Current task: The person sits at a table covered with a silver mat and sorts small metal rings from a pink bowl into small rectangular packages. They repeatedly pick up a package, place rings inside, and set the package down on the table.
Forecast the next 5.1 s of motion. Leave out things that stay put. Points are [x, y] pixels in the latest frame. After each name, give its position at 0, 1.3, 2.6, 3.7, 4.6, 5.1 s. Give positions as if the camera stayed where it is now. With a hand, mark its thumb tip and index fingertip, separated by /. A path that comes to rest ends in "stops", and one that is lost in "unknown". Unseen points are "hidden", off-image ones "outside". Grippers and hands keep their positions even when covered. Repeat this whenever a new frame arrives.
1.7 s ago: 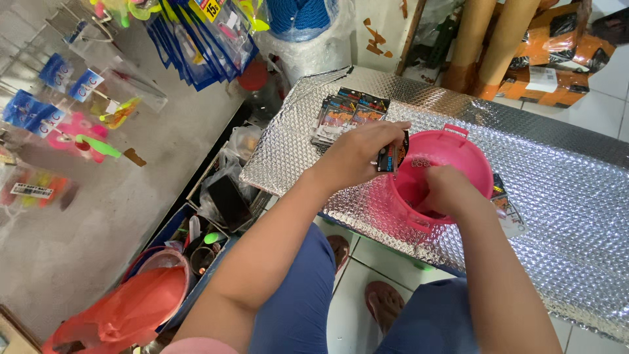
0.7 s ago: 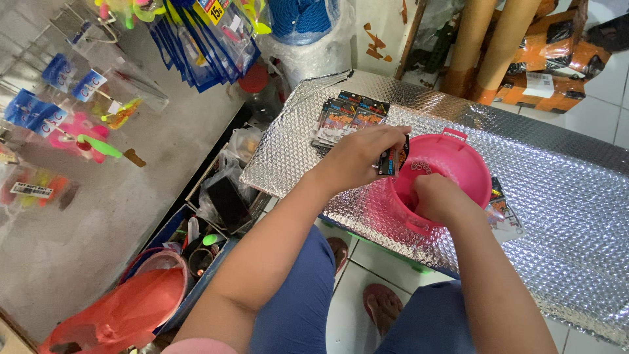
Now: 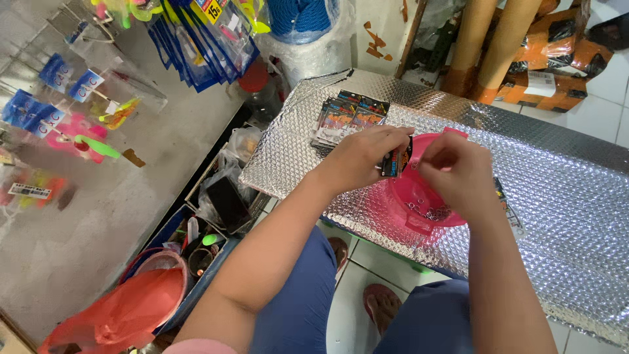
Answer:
small black and orange printed package: [396, 161] [393, 160] [393, 159] [385, 156] stops
left hand: [399, 168]/[404, 150] [395, 170]/[399, 147] [395, 168]/[405, 142] [393, 173]/[396, 143] [390, 178]/[395, 142] [392, 179]/[390, 141]
right hand: [423, 169]/[425, 160] [431, 210]/[433, 198] [430, 169]/[434, 163] [424, 189]/[419, 177] [427, 162]/[429, 155] [421, 218]/[424, 207]

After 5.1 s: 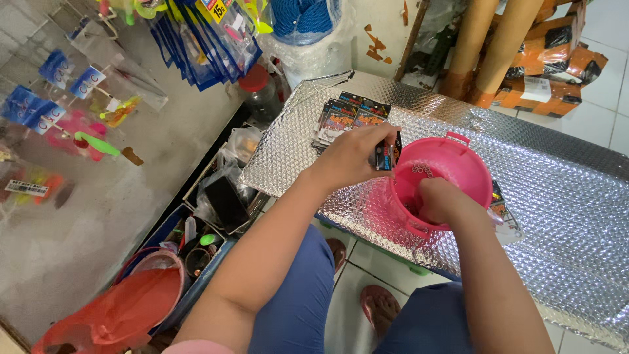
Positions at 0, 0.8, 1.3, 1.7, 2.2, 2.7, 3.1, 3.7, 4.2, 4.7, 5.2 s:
right hand: [421, 219]/[423, 209] [406, 156]/[413, 147] [422, 178]/[432, 178] [427, 222]/[426, 214] [424, 217]/[424, 208] [418, 145]/[430, 141] [409, 150]/[417, 146] [423, 209]/[426, 199] [423, 210]/[427, 200] [421, 206]/[424, 195] [396, 152]/[412, 144]

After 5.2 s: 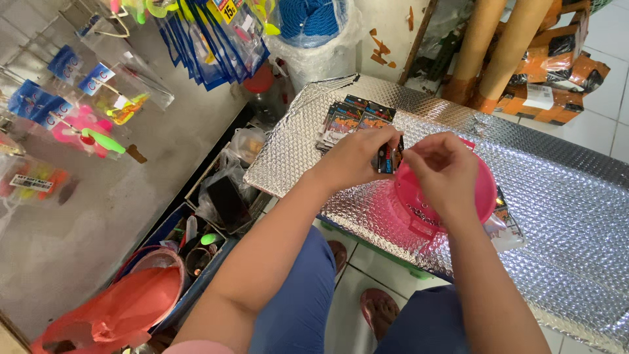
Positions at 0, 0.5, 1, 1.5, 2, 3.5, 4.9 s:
left hand: [394, 181]/[396, 147] [392, 177]/[393, 142] [392, 178]/[390, 143] [396, 180]/[398, 145] [398, 183]/[397, 146] [394, 181]/[396, 146] [404, 179]/[405, 106]
right hand: [401, 155]/[418, 146] [426, 211]/[431, 201] [429, 214]/[430, 204] [414, 158]/[416, 151] [415, 153]/[418, 145] [416, 162]/[419, 153] [407, 156]/[414, 145]

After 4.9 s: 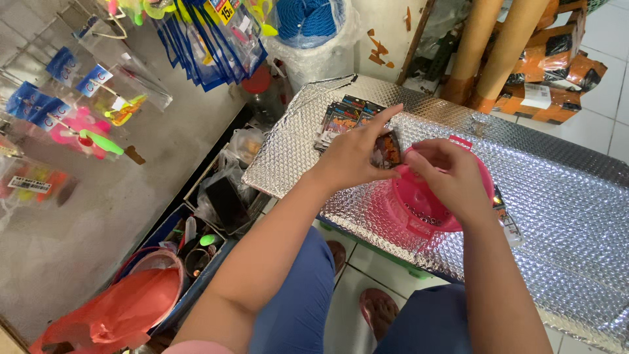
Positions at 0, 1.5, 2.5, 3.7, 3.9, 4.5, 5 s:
small black and orange printed package: [387, 151] [412, 160] [403, 163] [341, 106] [339, 115] [349, 122] [349, 123]
left hand: [402, 179]/[401, 106] [382, 177]/[397, 167] [390, 167]/[397, 156] [333, 118]/[337, 112] [327, 119]/[328, 116] [351, 119]/[343, 106] [378, 126]/[369, 101]
right hand: [404, 156]/[411, 145] [422, 157]/[430, 142] [426, 148]/[408, 152] [431, 145]/[432, 148] [430, 146]/[433, 149] [515, 186]/[524, 182] [499, 216]/[517, 203]

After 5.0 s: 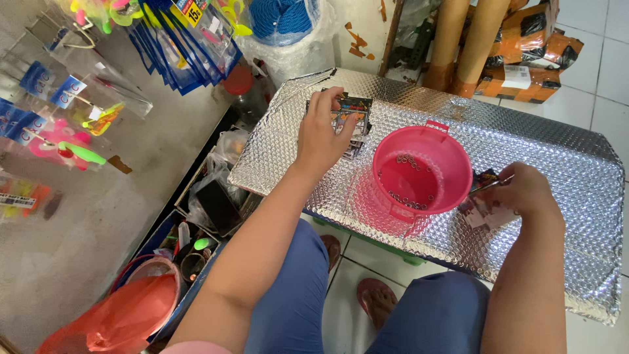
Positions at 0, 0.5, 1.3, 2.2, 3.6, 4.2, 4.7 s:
small black and orange printed package: [488, 192] [463, 136] [378, 166] [388, 159] [355, 133] [363, 139] [372, 149]
left hand: [353, 116]/[342, 92] [424, 169]/[409, 127] [377, 146]/[382, 143] [392, 167]/[408, 134] [378, 154]/[367, 119] [380, 161]/[375, 124] [375, 169]/[380, 134]
right hand: [481, 196]/[498, 183] [475, 141]/[496, 133] [380, 175]/[386, 163] [399, 159]/[407, 156] [384, 191]/[382, 186] [397, 205]/[402, 198] [399, 150]/[404, 137]

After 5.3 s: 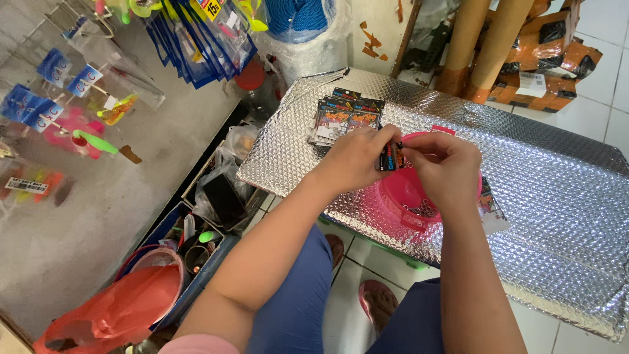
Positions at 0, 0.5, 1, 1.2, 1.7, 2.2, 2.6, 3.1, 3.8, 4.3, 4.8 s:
small black and orange printed package: [390, 156] [391, 156] [391, 156] [390, 156] [366, 132] [359, 126] [367, 135] [381, 149] [367, 138] [372, 141] [378, 149]
left hand: [390, 174]/[397, 137] [390, 175]/[397, 139] [388, 175]/[397, 139] [387, 176]/[395, 138] [387, 157]/[372, 118] [379, 150]/[364, 112] [381, 159]/[375, 121] [381, 167]/[391, 133] [382, 161]/[377, 123] [380, 165]/[380, 128] [381, 166]/[389, 134]
right hand: [405, 154]/[407, 141] [409, 153]/[405, 140] [406, 152]/[404, 139] [406, 151]/[403, 140] [410, 212]/[420, 202] [412, 209]/[417, 197] [424, 182]/[415, 173] [397, 150]/[394, 138] [418, 211]/[424, 199] [412, 168]/[404, 158] [389, 147]/[392, 137]

